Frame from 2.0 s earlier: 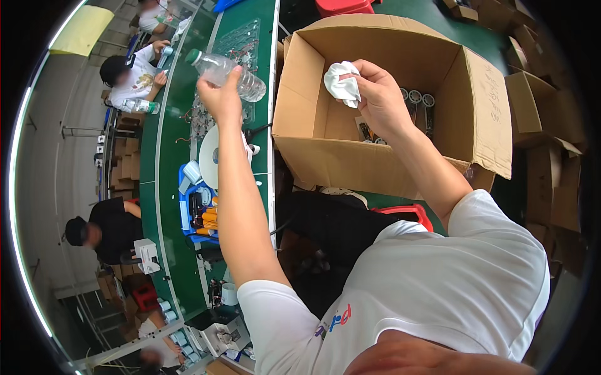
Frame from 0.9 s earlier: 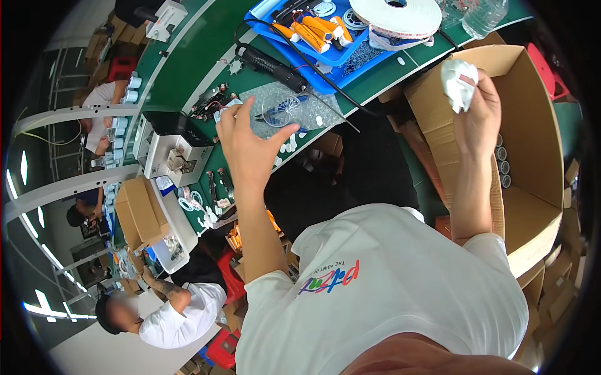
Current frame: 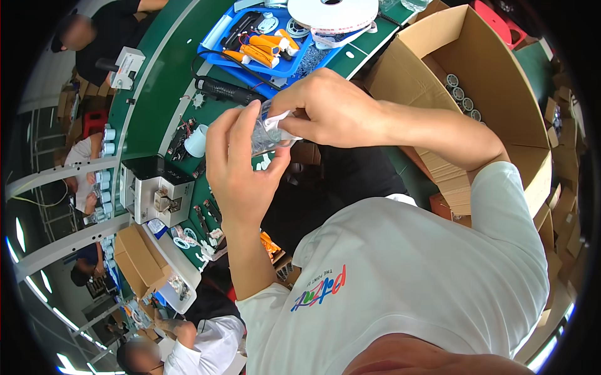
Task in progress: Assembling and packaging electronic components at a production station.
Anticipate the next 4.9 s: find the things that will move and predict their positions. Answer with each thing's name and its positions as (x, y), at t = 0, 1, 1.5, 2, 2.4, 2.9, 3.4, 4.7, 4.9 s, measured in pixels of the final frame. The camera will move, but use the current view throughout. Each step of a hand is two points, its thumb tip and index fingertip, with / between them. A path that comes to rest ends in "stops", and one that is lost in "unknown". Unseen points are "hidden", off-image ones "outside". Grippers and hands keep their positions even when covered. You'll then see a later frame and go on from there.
white wiping cloth: (278, 122) (285, 131) (280, 142) (304, 144) (298, 140) (296, 147) (294, 162) (248, 81) (262, 80)
clear plastic cylindrical cover: (266, 133) (268, 123) (273, 129) (294, 132) (287, 134) (278, 149) (273, 162) (222, 139) (219, 130)
left hand: (277, 145)/(263, 105) (283, 144)/(262, 111) (271, 149)/(253, 106) (304, 160)/(283, 119) (296, 169)/(264, 113) (278, 180)/(256, 120) (285, 184)/(254, 145) (241, 145)/(210, 135) (232, 128)/(208, 113)
right hand: (294, 121)/(281, 121) (299, 149)/(284, 148) (322, 159)/(285, 153) (340, 162)/(294, 148) (325, 170)/(304, 162) (327, 172)/(308, 173) (328, 173)/(302, 175) (259, 103)/(244, 89) (272, 96)/(257, 83)

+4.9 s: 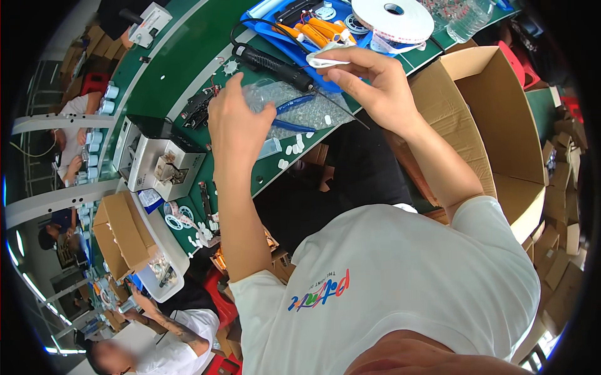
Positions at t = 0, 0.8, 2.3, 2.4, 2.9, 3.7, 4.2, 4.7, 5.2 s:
clear water bottle with green cap: (471, 19) (471, 19) outside hidden outside hidden hidden hidden hidden
white wiping cloth: (325, 59) (345, 60) hidden hidden hidden outside (306, 46) (273, 76) (295, 75)
light blue cylindrical housing with wires: (224, 108) (223, 108) (268, 110) (259, 112) (238, 132) (285, 62) (267, 88) (270, 95) (270, 93)
left hand: (265, 103)/(243, 81) (220, 126)/(208, 103) (276, 136)/(246, 97) (268, 135)/(241, 98) (245, 148)/(215, 109) (301, 87)/(260, 62) (292, 119)/(245, 96) (292, 116)/(244, 95) (295, 113)/(248, 93)
right hand: (331, 77)/(319, 60) (352, 79)/(340, 61) outside unknown

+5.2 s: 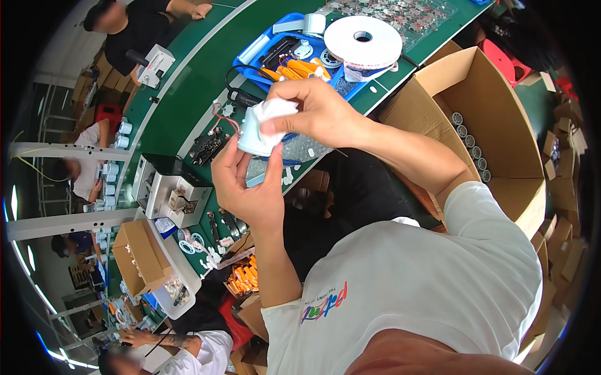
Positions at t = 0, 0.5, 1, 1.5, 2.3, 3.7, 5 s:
white wiping cloth: (274, 117) (285, 101) (283, 134) (261, 146) (276, 70) (279, 99) (337, 73)
light blue cylindrical housing with wires: (256, 134) (269, 132) (261, 134) (257, 133) (253, 131) (275, 141) (259, 139)
left hand: (279, 149)/(238, 137) (285, 151)/(243, 136) (284, 153)/(241, 136) (279, 149)/(241, 133) (226, 150)/(254, 127) (248, 147)/(270, 135) (233, 151)/(267, 127)
right hand: (266, 125)/(267, 116) (269, 120)/(267, 120) (288, 107)/(283, 98) (282, 96)/(276, 90) (274, 91)/(261, 85) (273, 118)/(272, 111) (358, 74)/(339, 66)

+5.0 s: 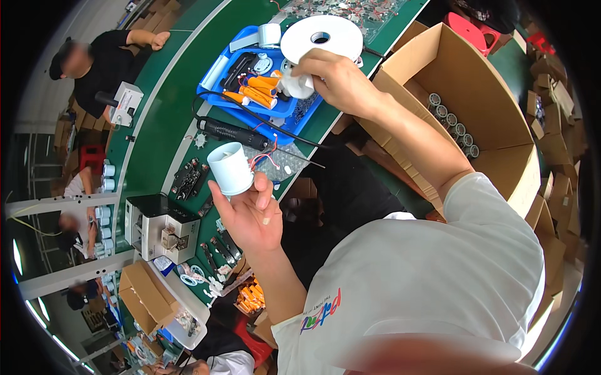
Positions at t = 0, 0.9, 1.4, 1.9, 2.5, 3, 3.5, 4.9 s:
clear plastic cylindrical cover: (220, 166) (220, 166) (220, 166) (220, 166) (219, 165) (222, 181) (231, 178) (240, 178)
light blue cylindrical housing with wires: (231, 169) (228, 159) (254, 140) (273, 153) (285, 152) (271, 146) (270, 141) (266, 153)
left hand: (208, 187)/(237, 155) (227, 173)/(209, 159) (274, 161)/(257, 139) (292, 181)/(277, 171) (227, 174)/(207, 160) (236, 202)/(200, 173) (241, 202)/(210, 171) (249, 203)/(219, 169)
right hand: (318, 79)/(297, 75) (296, 64)/(305, 63) (280, 175)/(275, 128) (284, 183)/(274, 130) (307, 170)/(285, 130) (300, 154)/(275, 120) (299, 146)/(266, 129) (291, 164)/(267, 139)

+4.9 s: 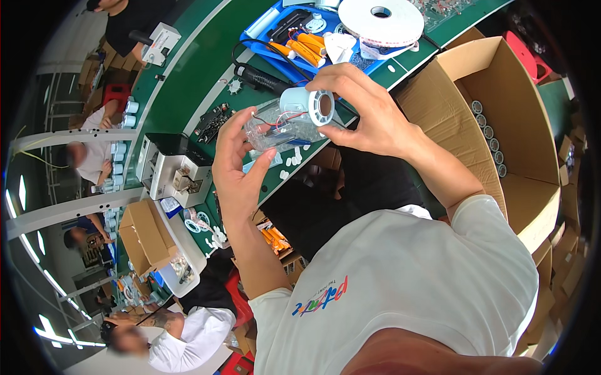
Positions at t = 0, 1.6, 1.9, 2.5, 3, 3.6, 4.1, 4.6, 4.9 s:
clear plastic cylindrical cover: (272, 127) (274, 134) (280, 133) (284, 135) (283, 139) (283, 132) (294, 156) (316, 204) (291, 210)
light blue cylindrical housing with wires: (306, 106) (289, 128) (291, 130) (289, 134) (287, 138) (285, 132) (295, 157) (317, 204) (292, 210)
left hand: (276, 154)/(253, 112) (291, 166)/(261, 118) (290, 162)/(259, 117) (293, 164)/(261, 120) (292, 167)/(259, 123) (307, 159)/(259, 117) (308, 183)/(272, 136) (327, 222)/(299, 184) (306, 229)/(270, 193)
right hand: (330, 124)/(312, 92) (321, 141)/(303, 99) (316, 146)/(299, 107) (313, 153)/(296, 112) (310, 158)/(291, 114) (299, 157)/(294, 111) (315, 180)/(291, 136) (332, 215)/(310, 187) (312, 224)/(289, 194)

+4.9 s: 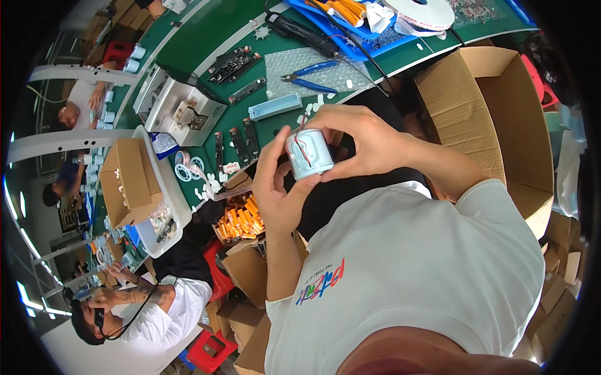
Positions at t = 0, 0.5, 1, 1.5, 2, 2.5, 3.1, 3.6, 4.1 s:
clear plastic cylindrical cover: (309, 154) (236, 150) (251, 111) (285, 98) (291, 97) stops
light blue cylindrical housing with wires: (310, 155) (236, 150) (251, 111) (285, 98) (291, 97) stops
light blue rectangular handle shell: (275, 106) (275, 106) (310, 38) (326, 43) (327, 53) (310, 73) (302, 77) (302, 72) (297, 72)
left hand: (322, 177)/(288, 132) (249, 158)/(222, 145) (261, 124)/(237, 105) (289, 103)/(280, 85) (285, 89)/(284, 76) (284, 89)/(287, 76) (289, 86)/(290, 69) (288, 85)/(288, 71) (288, 96)/(277, 77)
right hand: (328, 174)/(310, 135) (288, 114)/(274, 92) (309, 46)/(306, 33) (324, 48)/(322, 22) (331, 68)/(323, 39) (315, 91)/(302, 65) (306, 95)/(294, 70) (304, 90)/(294, 67) (301, 88)/(292, 66)

